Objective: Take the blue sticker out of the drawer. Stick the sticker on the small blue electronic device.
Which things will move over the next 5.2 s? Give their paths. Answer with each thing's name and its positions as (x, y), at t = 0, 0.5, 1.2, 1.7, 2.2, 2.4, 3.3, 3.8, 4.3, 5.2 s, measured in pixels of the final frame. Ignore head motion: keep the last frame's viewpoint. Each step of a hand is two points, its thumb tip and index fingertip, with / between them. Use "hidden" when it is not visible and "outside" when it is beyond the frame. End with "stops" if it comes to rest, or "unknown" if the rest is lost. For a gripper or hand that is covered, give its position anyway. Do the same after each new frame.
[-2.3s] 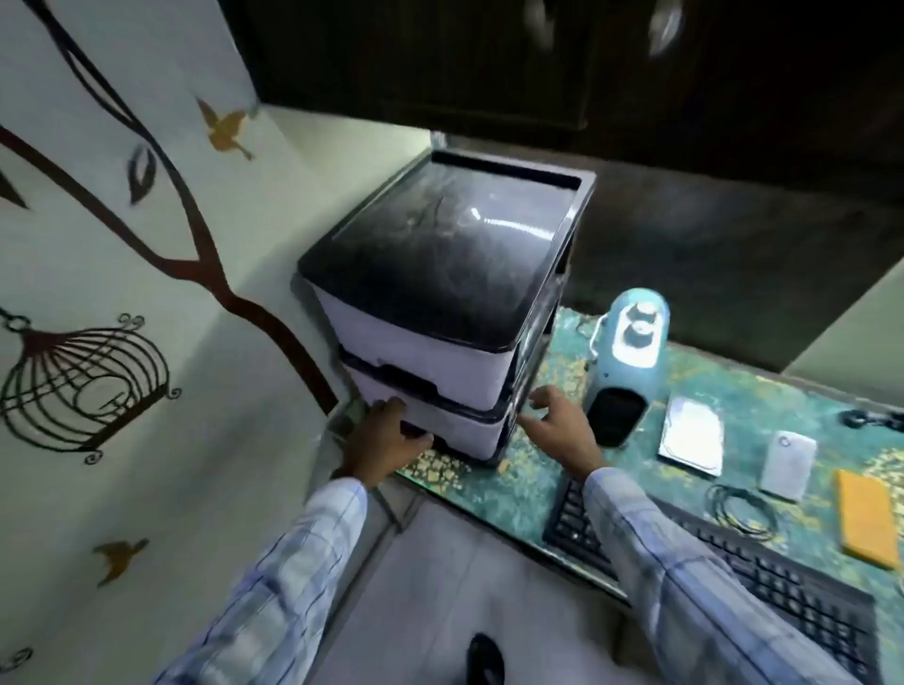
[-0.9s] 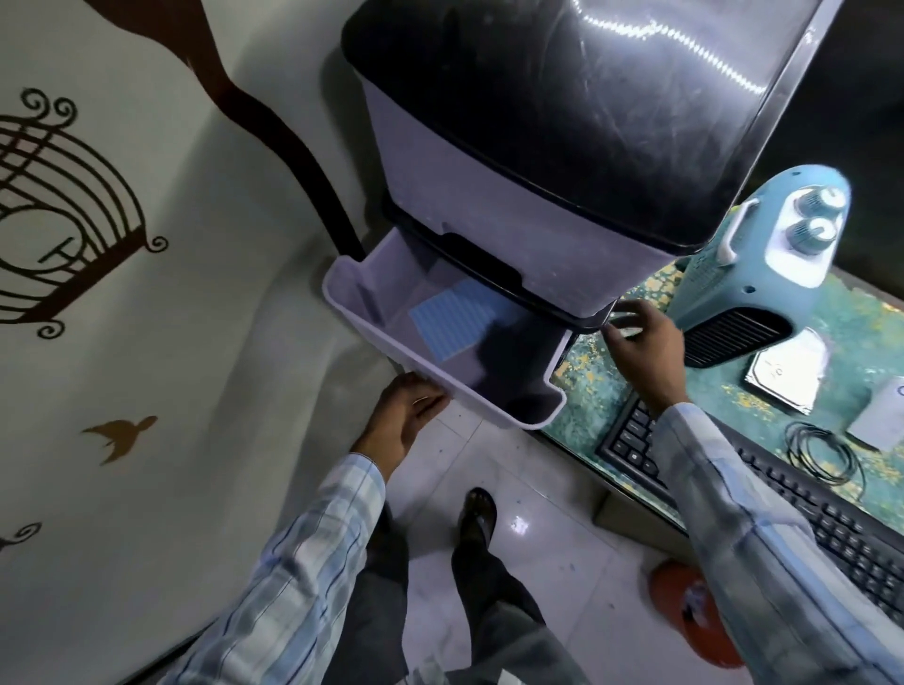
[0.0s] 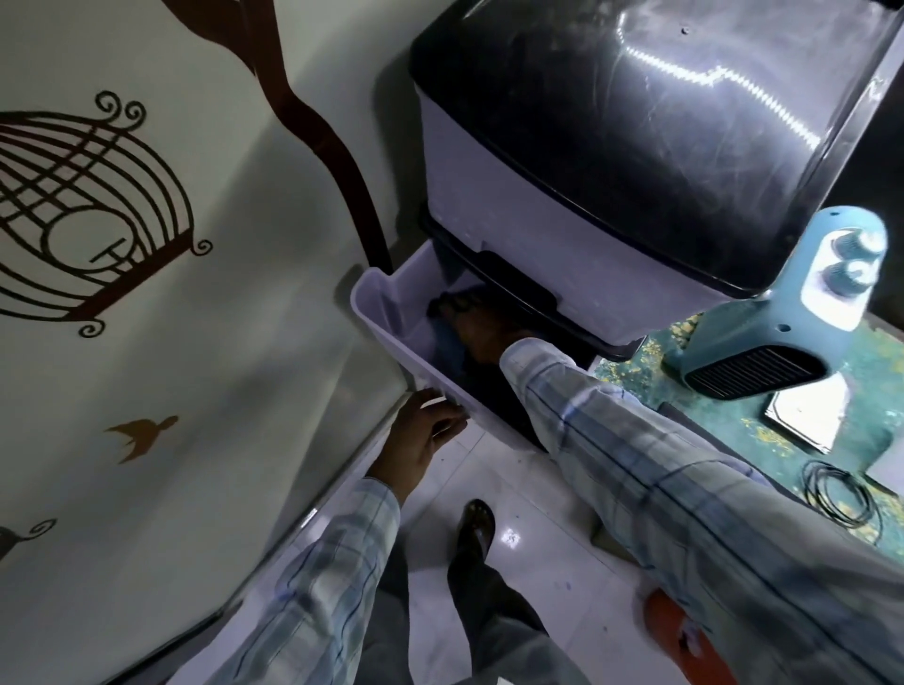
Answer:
lavender plastic drawer: (431, 346) (426, 342) (432, 342) (455, 329) (500, 321) (502, 319) (560, 349) stops
blue striped sticker sheet: (448, 339) (447, 332) (447, 341) (776, 410) outside (849, 523) (782, 504) (789, 485) (796, 476) (797, 484)
left hand: (459, 412)/(457, 400) (457, 412)/(453, 395) (453, 408)/(452, 398) (470, 380)/(475, 383) (509, 333)/(512, 339) (518, 349)/(523, 358) (766, 482)/(775, 453) (744, 478)/(762, 462) (768, 529)/(774, 521) (757, 521)/(766, 517)
right hand: (465, 364)/(439, 301) (454, 358)/(441, 300) (450, 335)/(451, 326) (887, 363)/(895, 383) outside outside (784, 541)/(790, 542) (781, 530)/(768, 528) (766, 528)/(754, 520) (764, 524)/(743, 515)

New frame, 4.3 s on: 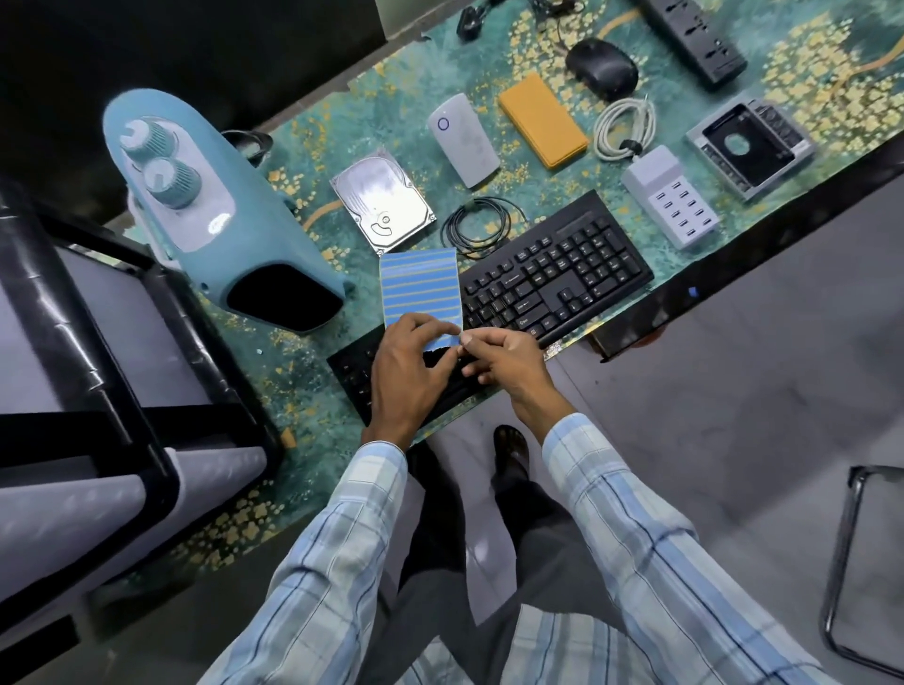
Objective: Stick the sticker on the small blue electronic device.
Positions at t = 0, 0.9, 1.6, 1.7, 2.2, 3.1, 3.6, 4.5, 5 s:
blue striped sticker sheet: (421, 292) (430, 295) (433, 292) (434, 292) (429, 294) (428, 289) (431, 290) (436, 305) (433, 284)
left hand: (459, 346)/(457, 334) (450, 353)/(448, 342) (448, 351)/(453, 339) (444, 351)/(449, 342) (435, 353)/(441, 348) (435, 350)/(438, 345) (451, 347)/(446, 344) (405, 324)/(412, 326) (397, 326)/(398, 326)
right hand: (466, 337)/(458, 340) (461, 339)/(454, 344) (459, 338)/(454, 347) (460, 340)/(455, 345) (454, 344)/(449, 347) (450, 344)/(446, 346) (456, 345)/(451, 346) (466, 348)/(478, 344) (416, 323)/(411, 317)

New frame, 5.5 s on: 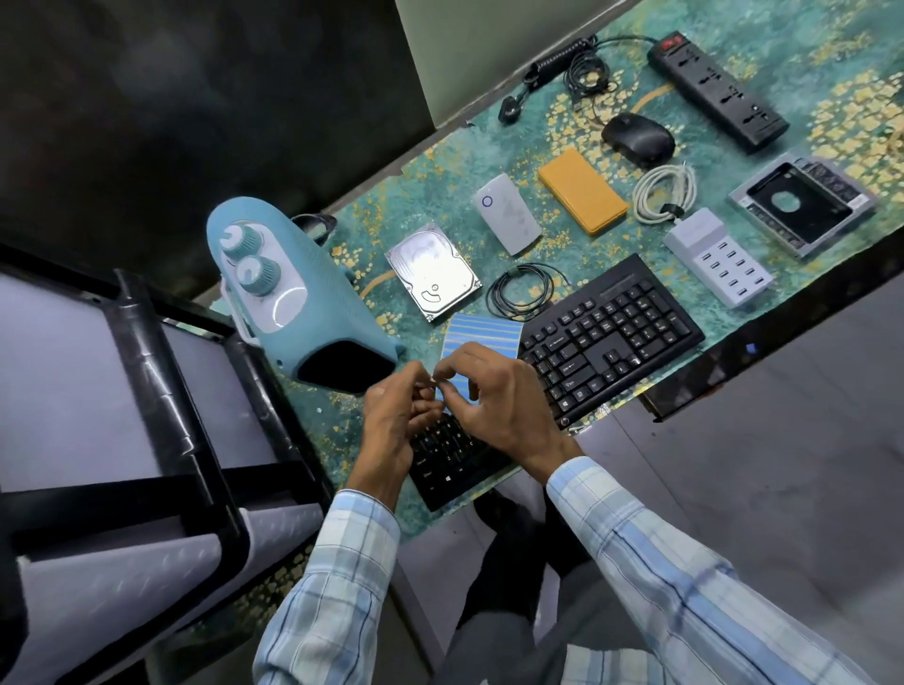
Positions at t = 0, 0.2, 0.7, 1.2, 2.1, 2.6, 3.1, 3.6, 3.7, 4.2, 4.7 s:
small blue fan heater: (297, 294) (297, 294) (301, 283) (286, 312) (306, 305) (331, 319) (327, 331) (328, 318) (330, 319) (317, 313) (260, 311)
small blue sticker: (434, 379) (443, 366) (430, 332) (446, 293) (389, 237) (381, 248) (369, 259) hidden hidden hidden hidden
left hand: (428, 380)/(431, 382) (418, 360)/(424, 368) (339, 274)/(219, 244) (303, 314)/(252, 312) (255, 370)/(281, 337) (289, 379)/(306, 357) (285, 383)/(307, 363) (291, 383)/(309, 358) (293, 383)/(310, 357) (291, 368)/(293, 349) (275, 320)/(229, 323)
right hand: (444, 379)/(442, 376) (449, 366)/(448, 366) (436, 335)/(437, 335) (451, 295)/(449, 296) (395, 236)/(392, 239) (383, 249)/(383, 250) (377, 249)/(373, 260) (366, 255)/(382, 256) (368, 261)/(396, 254) (409, 267)/(399, 256) (414, 315)/(414, 318)

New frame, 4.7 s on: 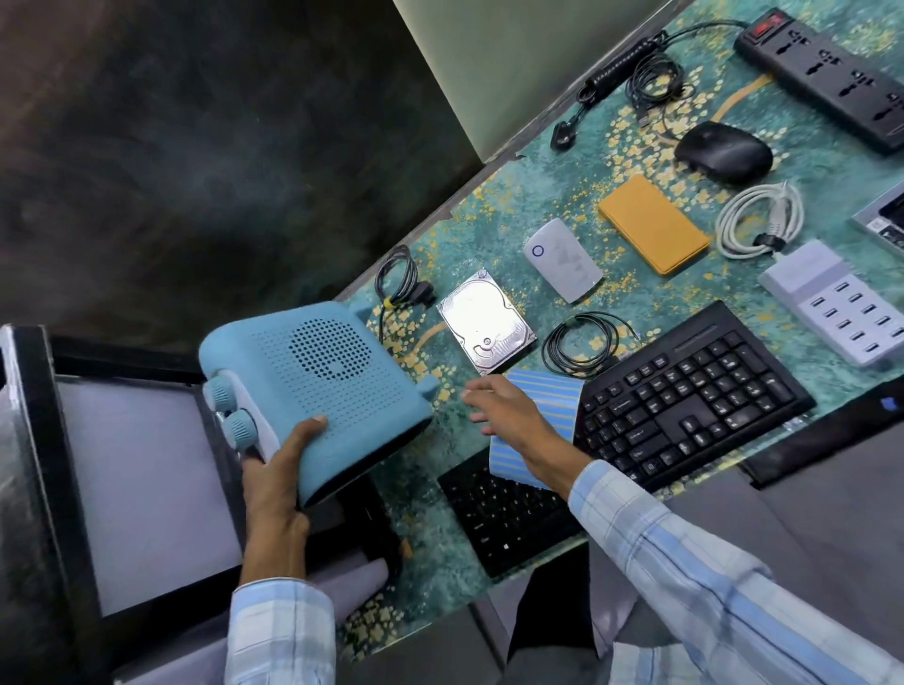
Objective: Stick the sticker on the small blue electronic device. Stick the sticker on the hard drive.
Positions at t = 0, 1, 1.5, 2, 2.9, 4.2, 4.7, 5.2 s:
blue striped sticker sheet: (544, 417) (544, 417) (532, 430) (532, 427) (511, 411) (523, 411) stops
small blue fan heater: (316, 395) (347, 378) stops
left hand: (325, 416)/(291, 407) (368, 388)/(287, 387) (467, 447)/(405, 396) (512, 437)/(488, 405) (543, 461)/(538, 452) (537, 468)/(533, 467) stops
right hand: (462, 389)/(464, 387) (494, 401)/(493, 393) (554, 386)/(548, 381) (581, 462)/(586, 471) (547, 449)/(550, 452) (540, 461)/(537, 465) stops

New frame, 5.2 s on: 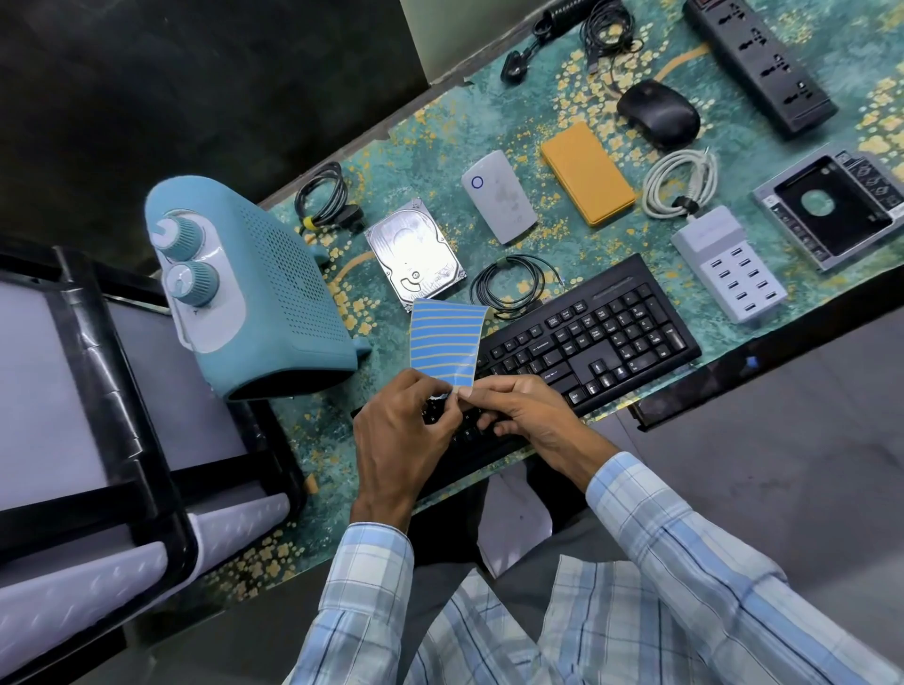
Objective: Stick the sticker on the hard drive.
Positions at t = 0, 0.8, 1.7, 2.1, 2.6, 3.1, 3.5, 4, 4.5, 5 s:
left hand: (455, 395)/(448, 394) (447, 403)/(442, 409) (449, 400)/(442, 400) (445, 393)/(442, 394) (429, 385)/(433, 385) (440, 390)/(441, 391) (436, 392)/(438, 393) (434, 377)/(435, 366) (433, 381)/(435, 368) (443, 380)/(438, 369)
right hand: (460, 389)/(456, 396) (461, 399)/(461, 408) (458, 398)/(452, 402) (461, 395)/(457, 401) (489, 391)/(510, 403) (462, 398)/(450, 378) (463, 408)/(472, 397) (448, 374)/(449, 390) (446, 385)/(443, 382) (451, 376)/(454, 357)

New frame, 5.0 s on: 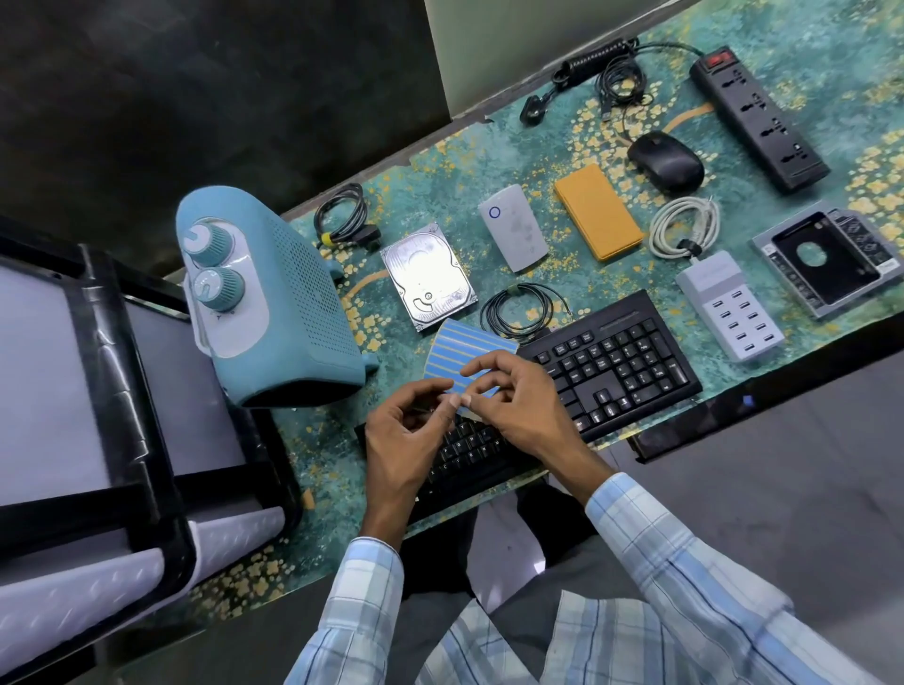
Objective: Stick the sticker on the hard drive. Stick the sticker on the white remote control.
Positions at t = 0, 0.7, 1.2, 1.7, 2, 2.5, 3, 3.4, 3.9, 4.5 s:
blue striped sticker sheet: (466, 356) (468, 366) (470, 363) (471, 363) (472, 363) (472, 362) (471, 373) (479, 377) (486, 351) (499, 343)
small blue sticker: (456, 401) (422, 270) stops
left hand: (454, 398)/(449, 387) (430, 272)/(416, 271) (430, 268)/(416, 272) (430, 267)/(410, 277) (433, 254)/(395, 285) (431, 254)/(386, 280) (452, 377)/(436, 364) (458, 367)/(428, 351) (482, 390)/(476, 381) (494, 385)/(484, 378)
right hand: (462, 394)/(466, 376) (495, 376)/(492, 369) (503, 373)/(497, 365) (510, 378)/(502, 371) (513, 379)/(505, 372) (518, 381)/(510, 373) (490, 401)/(502, 416) (499, 394)/(494, 400) (496, 378)/(489, 389) (499, 379)/(491, 389)

